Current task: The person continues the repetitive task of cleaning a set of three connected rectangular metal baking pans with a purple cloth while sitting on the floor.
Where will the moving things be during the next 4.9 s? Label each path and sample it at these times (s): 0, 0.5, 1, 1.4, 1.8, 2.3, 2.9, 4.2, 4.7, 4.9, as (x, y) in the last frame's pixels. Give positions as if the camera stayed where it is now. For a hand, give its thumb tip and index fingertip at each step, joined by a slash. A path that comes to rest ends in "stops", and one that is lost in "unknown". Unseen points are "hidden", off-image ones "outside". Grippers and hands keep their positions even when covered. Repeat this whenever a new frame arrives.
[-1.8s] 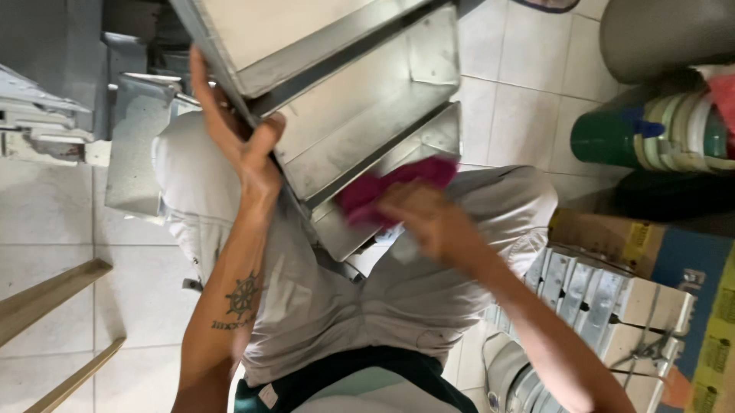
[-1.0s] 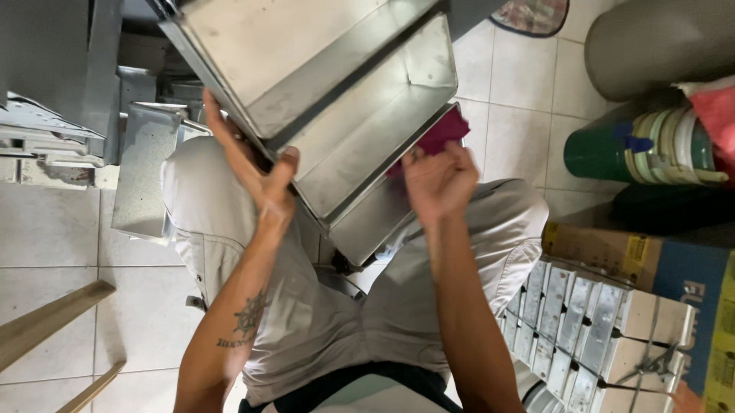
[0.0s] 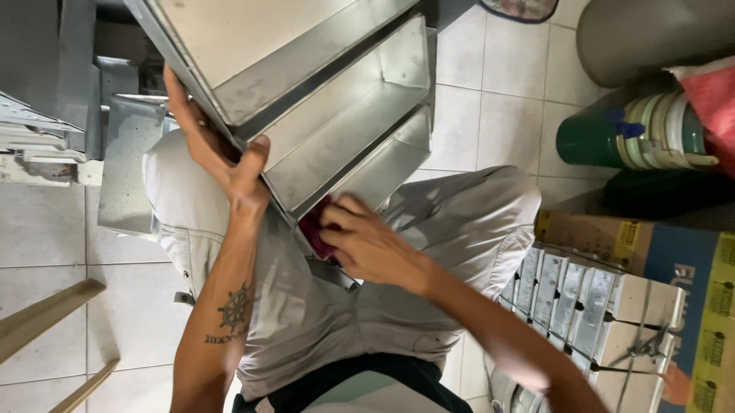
set of three connected metal baking pans: (327, 115) (329, 123) (330, 109) (326, 110) (341, 116) (348, 117) (360, 118) (359, 121) (347, 112) (334, 116)
purple cloth: (318, 227) (377, 164) (331, 209) (393, 171) (315, 178) (319, 181) (325, 200) (410, 107) (378, 125) (423, 79)
left hand: (262, 147)/(167, 74) (278, 148)/(180, 65) (269, 151)/(169, 68) (267, 149)/(172, 67) (296, 150)/(205, 73) (307, 163)/(224, 75) (314, 167)/(234, 70) (328, 172)/(230, 73) (315, 175)/(214, 78) (306, 168)/(200, 71)
right hand: (330, 252)/(331, 252) (405, 177)/(381, 159) (356, 222)/(341, 215) (423, 184)/(415, 172) (324, 220)/(308, 197) (321, 204)/(311, 203) (305, 192)/(303, 188) (434, 102)/(440, 96) (389, 108)/(397, 87) (433, 118)/(406, 105)

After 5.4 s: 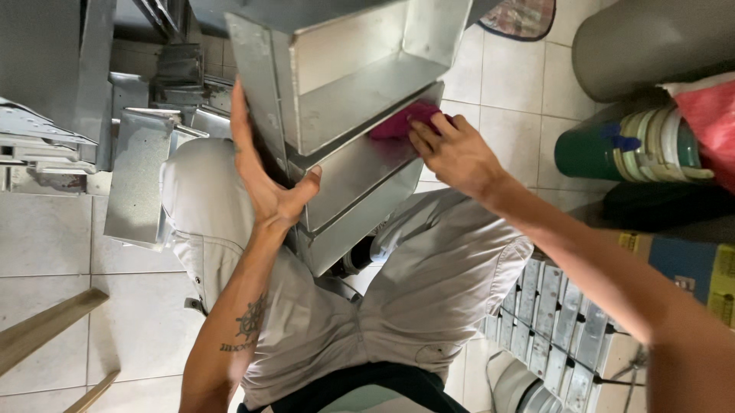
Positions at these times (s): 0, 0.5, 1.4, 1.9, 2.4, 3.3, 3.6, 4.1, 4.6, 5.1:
set of three connected metal baking pans: (348, 135) (358, 140) (371, 141) (378, 149) (384, 149) (384, 155) (389, 159) (384, 162) (385, 166) (391, 158)
purple cloth: (405, 123) (418, 126) (363, 192) (381, 207) (388, 138) (411, 127) (436, 113) (454, 93) (440, 106) (383, 152)
left hand: (317, 178)/(237, 92) (322, 183)/(246, 92) (336, 184)/(257, 89) (346, 191)/(276, 94) (352, 193)/(287, 95) (360, 198)/(304, 100) (364, 205)/(309, 101) (361, 192)/(303, 94) (358, 201)/(307, 100) (363, 202)/(316, 109)
right hand: (431, 155)/(412, 138) (430, 156)/(416, 139) (352, 232)/(332, 216) (337, 229)/(328, 232) (431, 168)/(385, 121) (394, 152)/(384, 137) (451, 142)/(424, 115) (465, 103)/(469, 97) (455, 131)/(447, 116) (378, 128)/(369, 111)

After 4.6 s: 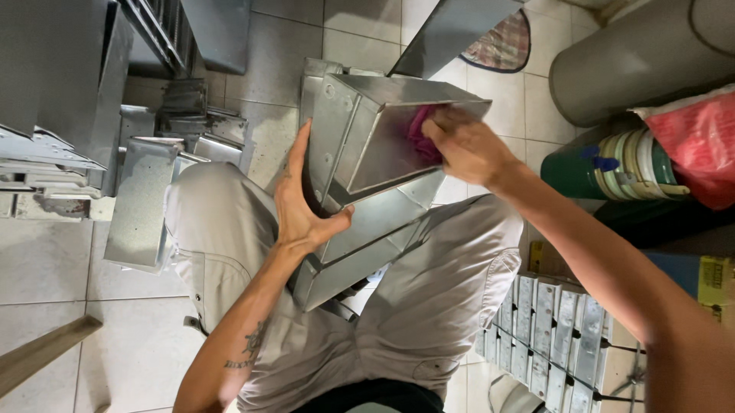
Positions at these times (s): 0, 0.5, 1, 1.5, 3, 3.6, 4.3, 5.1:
set of three connected metal baking pans: (377, 184) (383, 177) (392, 172) (399, 160) (406, 150) (363, 121) (361, 123) (356, 123)
purple cloth: (426, 132) (375, 173) (447, 168) (458, 141) (449, 160) (428, 159) (348, 117) (339, 91)
left hand: (353, 216)/(307, 127) (358, 218)/(315, 134) (363, 235)/(322, 155) (354, 249)/(316, 171) (399, 177)/(380, 123) (361, 127)/(335, 94) (346, 128)/(341, 103) (321, 127)/(328, 102)
right hand: (441, 154)/(433, 141) (370, 151)/(362, 136) (463, 151)/(454, 166) (487, 114)/(470, 121) (419, 153)/(426, 155) (407, 199)/(406, 211) (366, 143)/(358, 125) (365, 121)/(362, 122)

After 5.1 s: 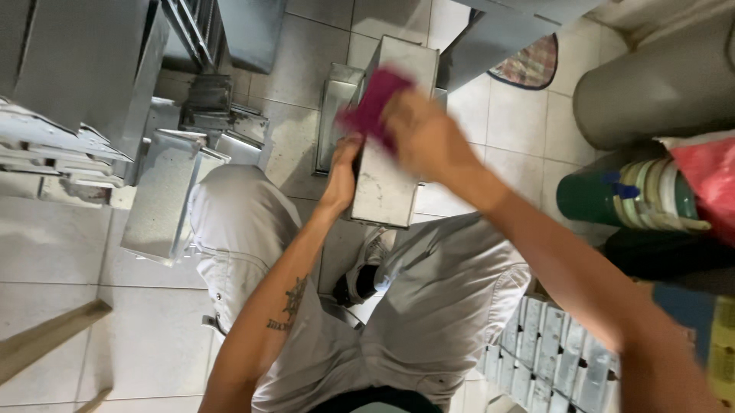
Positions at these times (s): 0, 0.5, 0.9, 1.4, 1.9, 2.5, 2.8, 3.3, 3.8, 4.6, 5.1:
set of three connected metal baking pans: (386, 138) (389, 137) (394, 139) (393, 137) (393, 141) (438, 162) (435, 159) (413, 143) (387, 125) (361, 125) (376, 137)
purple cloth: (374, 108) (381, 134) (406, 81) (383, 71) (409, 101) (505, 187) (531, 208) (462, 244) (545, 226) (402, 208) (380, 233)
left hand: (351, 139)/(360, 114) (365, 130)/(373, 118) (380, 147)/(371, 130) (392, 164)/(362, 117) (399, 168)/(364, 118) (396, 181)/(407, 152) (322, 206)/(324, 198) (334, 186)/(337, 178) (312, 158)/(295, 131) (313, 173)/(278, 157) (318, 181)/(287, 160)
right hand: (398, 139)/(394, 140) (389, 162)/(393, 157) (425, 102)/(419, 98) (391, 93)/(390, 61) (427, 135)/(420, 125) (480, 193)/(472, 189) (524, 215)/(507, 204) (456, 243)/(445, 218) (549, 236)/(546, 225) (384, 288)/(368, 223) (390, 246)/(395, 224)

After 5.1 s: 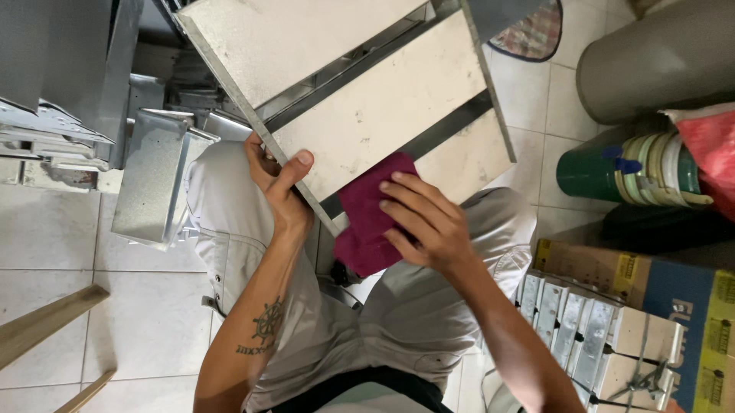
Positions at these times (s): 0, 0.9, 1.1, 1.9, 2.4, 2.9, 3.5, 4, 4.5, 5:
set of three connected metal baking pans: (367, 109) (368, 115) (374, 123) (371, 112) (372, 113) (366, 110) (382, 129) (375, 112) (378, 107) (381, 115)
purple cloth: (373, 212) (376, 213) (391, 208) (370, 213) (413, 179) (426, 185) (374, 167) (350, 159) (360, 160) (379, 148)
left hand: (306, 157)/(272, 134) (315, 167)/(269, 133) (325, 174)/(274, 133) (324, 170)/(273, 133) (315, 163)/(267, 134) (308, 163)/(262, 134) (323, 169)/(281, 133) (336, 179)/(284, 135) (345, 188)/(282, 141) (357, 197)/(292, 139)
right hand: (384, 226)/(389, 203) (374, 235)/(377, 196) (383, 224)/(395, 183) (376, 237)/(375, 204) (408, 212)/(411, 196) (434, 213)/(437, 206) (372, 180)/(373, 137) (351, 156)/(339, 128) (357, 182)/(344, 141) (372, 179)/(356, 151)

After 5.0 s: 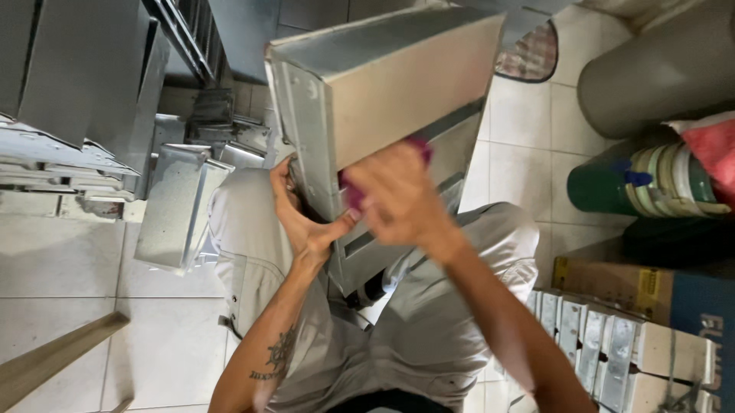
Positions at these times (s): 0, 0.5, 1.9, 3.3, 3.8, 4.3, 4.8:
set of three connected metal baking pans: (379, 143) (380, 152) (378, 142) (374, 151) (372, 152) (365, 140) (389, 161)
purple cloth: (379, 172) (429, 144) (411, 203) (411, 223) (483, 209) (508, 243) (473, 196)
left hand: (360, 218)/(301, 168) (355, 221)/(297, 168) (335, 201)/(286, 167) (335, 208)/(283, 165) (332, 208)/(280, 168) (302, 195)/(274, 169) (361, 266)/(264, 226)
right hand: (373, 201)/(359, 176) (428, 165)/(409, 144) (387, 251)/(379, 221) (392, 241)/(413, 203) (531, 240)/(526, 224) (590, 279)/(555, 239) (534, 180)/(477, 151)

